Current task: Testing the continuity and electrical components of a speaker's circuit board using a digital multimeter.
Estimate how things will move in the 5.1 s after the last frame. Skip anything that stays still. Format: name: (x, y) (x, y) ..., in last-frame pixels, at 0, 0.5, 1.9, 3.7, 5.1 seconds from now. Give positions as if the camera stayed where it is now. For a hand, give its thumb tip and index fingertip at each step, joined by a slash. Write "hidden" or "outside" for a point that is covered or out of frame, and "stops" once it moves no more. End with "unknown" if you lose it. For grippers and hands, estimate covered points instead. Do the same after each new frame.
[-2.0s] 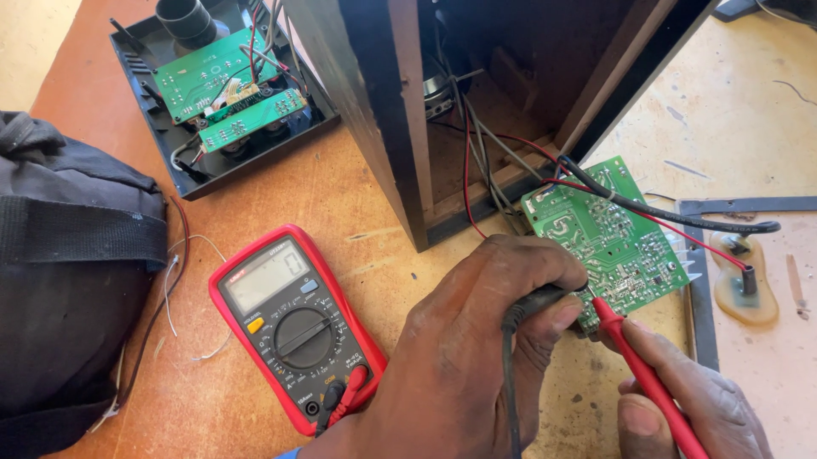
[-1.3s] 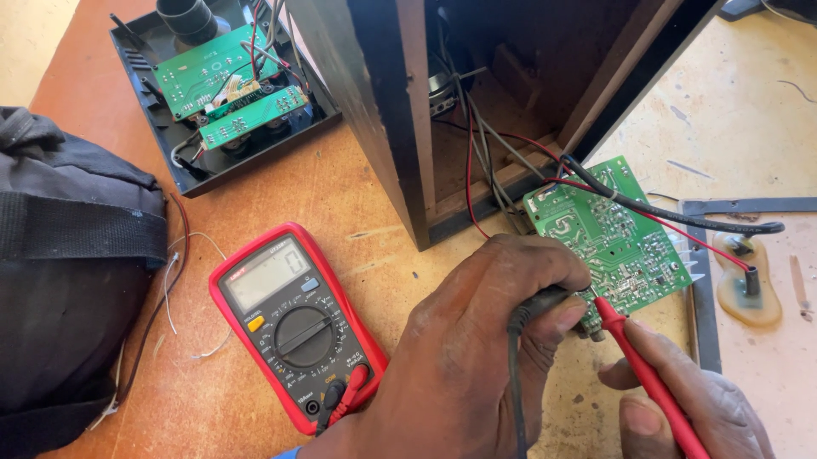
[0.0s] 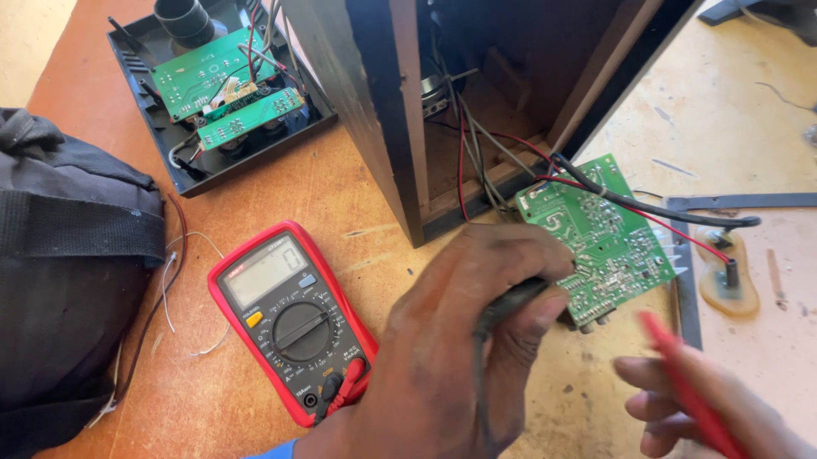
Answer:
green and brown amplifier circuit board: (595, 240) (595, 240) (595, 240) (595, 240) (609, 278)
red multimeter probe: (689, 389) hidden (752, 403) outside (356, 262)
black multimeter probe: (513, 301) outside outside (513, 440) (212, 274)
black-edged wooden speaker back panel: (753, 306) (753, 306) (759, 300) (778, 362) (778, 362)
left hand: (547, 300)/(559, 263) outside outside outside (237, 352)/(262, 180)
right hand: (683, 370)/(671, 298) outside (732, 426)/(781, 376) outside (748, 311)/(617, 290)

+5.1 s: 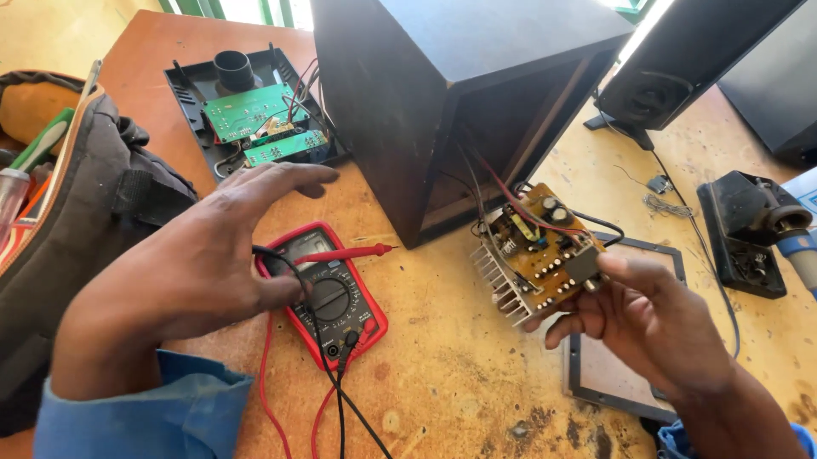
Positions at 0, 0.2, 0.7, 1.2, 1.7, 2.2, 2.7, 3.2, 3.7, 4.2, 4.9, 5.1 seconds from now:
green and brown amplifier circuit board: (536, 251) (528, 254) (498, 254) (483, 260) (466, 256) (478, 259) (485, 274) (489, 267) (489, 265) (488, 265) (486, 248) (482, 257)
thin red and black wire with white plug: (504, 191) (504, 191) (504, 191) (504, 191) (492, 237) (499, 238) (496, 232) (496, 244) (526, 241) (502, 252) (532, 210) (515, 224)
left hand: (305, 290)/(334, 179) (349, 276)/(360, 179) (542, 324)/(441, 195) (515, 334)/(454, 208) (471, 323)/(455, 224) (470, 316)/(460, 223) (505, 349)/(455, 238) (496, 314)/(448, 263) (480, 324)/(448, 271) (482, 319)/(449, 262) (538, 309)/(457, 210) (520, 306)/(463, 216)
right hand: (600, 263)/(540, 263) (597, 269)/(524, 256) (538, 318)/(496, 300) (532, 298)/(544, 276) (494, 299)/(494, 290) (488, 300)/(491, 293) (505, 275)/(517, 288) (512, 290)/(530, 277) (534, 280)/(543, 266) (517, 293)/(524, 295) (510, 262)/(515, 274) (500, 278)/(506, 278)

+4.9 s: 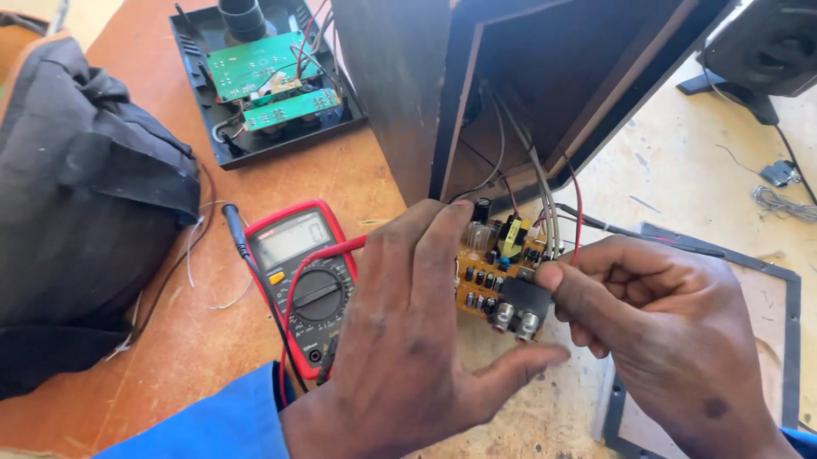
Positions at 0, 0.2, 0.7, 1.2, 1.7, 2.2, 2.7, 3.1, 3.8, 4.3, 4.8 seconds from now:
green and brown amplifier circuit board: (498, 265) (492, 276) (490, 278) (507, 288) (509, 284) (501, 298) (519, 326) (546, 359) (524, 394) (532, 354) (528, 336)
thin red and black wire with white plug: (577, 210) (549, 228) (521, 241) (564, 245) (530, 246) (558, 246) hidden hidden hidden (607, 225) (607, 225)
grey cable with small white plug: (485, 181) (485, 181) (485, 181) (485, 181) (485, 181) (485, 181) (485, 181) (526, 238) (540, 250) hidden hidden
grey cable with wide white plug: (549, 217) (549, 217) (549, 217) (544, 226) (497, 255) (497, 255) (497, 255) (511, 249) (535, 238) (579, 233) (573, 237)
black and red power cable: (625, 232) (625, 232) (625, 232) (625, 232) (625, 232) (625, 232) (625, 232) (625, 232) (625, 232) (625, 232) (619, 306)
left hand: (566, 360)/(464, 206) (542, 345)/(472, 214) (519, 339)/(487, 267) (517, 351)/(495, 289) (523, 346)/(483, 302) (509, 357)/(493, 293) (538, 408)/(518, 289) (492, 317)/(509, 273) (464, 252)/(470, 228) (432, 326)/(447, 289) (438, 374)/(432, 337)
right hand: (541, 272)/(547, 288) (526, 292)/(534, 293) (516, 309)/(537, 326) (550, 264)/(556, 296) (534, 333)/(539, 348) (612, 257)/(618, 252) (597, 273)/(614, 219) (558, 307)/(512, 263) (528, 316)/(494, 309) (628, 248)/(602, 240) (607, 328)/(570, 287)

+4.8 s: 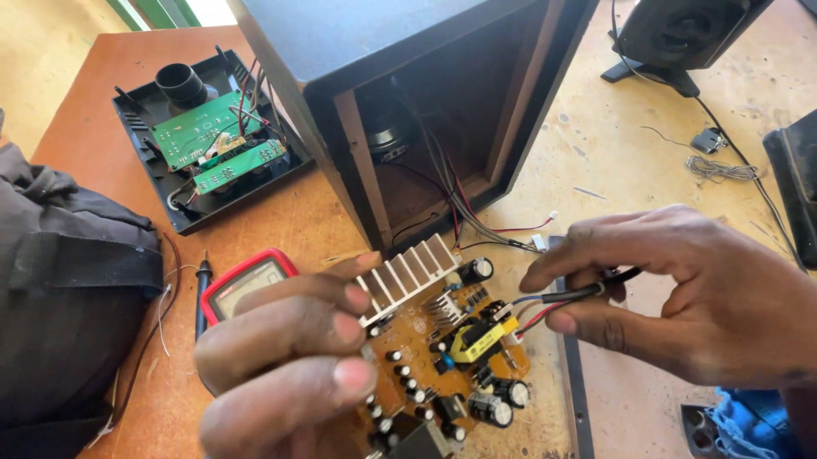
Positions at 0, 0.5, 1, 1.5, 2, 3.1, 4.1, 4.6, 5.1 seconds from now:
green and brown amplifier circuit board: (434, 357) (441, 347) (460, 346) (496, 339) (497, 342) (488, 335) (500, 317) (508, 332) (523, 331)
black and red power cable: (581, 293) (582, 278) (612, 276) (606, 273) (603, 283) (580, 286) (611, 210) stops
left hand: (347, 410)/(350, 373) (420, 431)/(387, 330) (481, 434)/(418, 319) (464, 441)/(479, 365) (493, 421)/(488, 357) (480, 385)/(488, 299) (471, 376)/(473, 301) (428, 304)/(473, 319) (422, 292)/(489, 315)
right hand: (553, 322)/(520, 287) (605, 226)/(558, 218) (628, 192)/(593, 182) (619, 179)/(591, 183) (595, 196)/(585, 191) (601, 280)/(616, 301) (579, 328)/(591, 317) (581, 274)/(587, 288) (574, 262)/(582, 259)

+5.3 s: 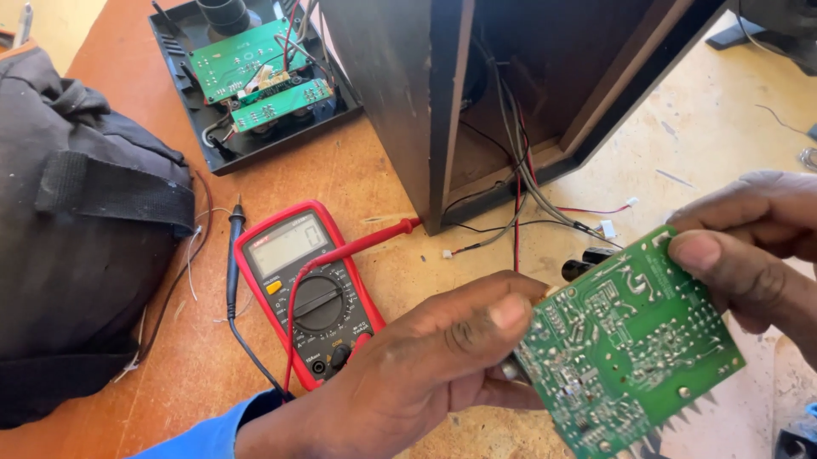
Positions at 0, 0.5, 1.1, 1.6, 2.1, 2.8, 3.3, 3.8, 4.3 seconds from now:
green and brown amplifier circuit board: (628, 344) (679, 351) (685, 349) (680, 362) (667, 362) (611, 345) (582, 342) (491, 384) (491, 384)
red multimeter probe: (370, 240) (370, 240) (370, 240) (370, 240) (370, 240) (370, 240) (370, 240) (370, 240) (363, 257)
black multimeter probe: (234, 260) (234, 260) (234, 260) (234, 260) (234, 260) (234, 260) (234, 260) (229, 233) (270, 253)
left hand: (518, 303)/(566, 337) (558, 364)/(601, 344) (582, 404)/(616, 370) (588, 429)/(611, 366) (587, 435)/(605, 347) (565, 408)/(523, 298) (551, 409)/(511, 291) (218, 226)/(188, 196) (201, 271)/(218, 246)
right hand: (676, 243)/(675, 241) (654, 249)/(659, 259) (650, 258)/(659, 270) (645, 273)/(656, 276) (634, 276)/(643, 269) (579, 255)/(587, 257) (592, 260)/(588, 234) (495, 302)/(473, 242) (338, 256)/(347, 245)

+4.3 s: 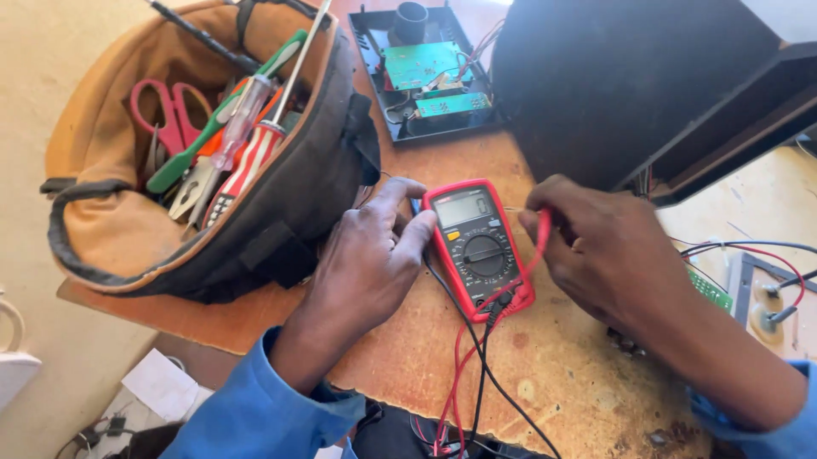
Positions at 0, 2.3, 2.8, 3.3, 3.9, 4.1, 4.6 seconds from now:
red multimeter probe: (544, 232) hidden hidden (522, 189) (512, 263) (505, 246) (501, 239)
black multimeter probe: (419, 223) hidden hidden (457, 182) (442, 185) (435, 182) (432, 181)
red digital multimeter: (479, 249) (445, 272) (446, 270) (491, 246) (468, 254) (469, 246) (467, 247)
left hand: (432, 214)/(429, 201) (408, 196)/(400, 197) (409, 201)/(396, 199) (437, 199)/(455, 153) (437, 196)/(462, 170) (447, 192)/(466, 170) (454, 192)/(469, 172)

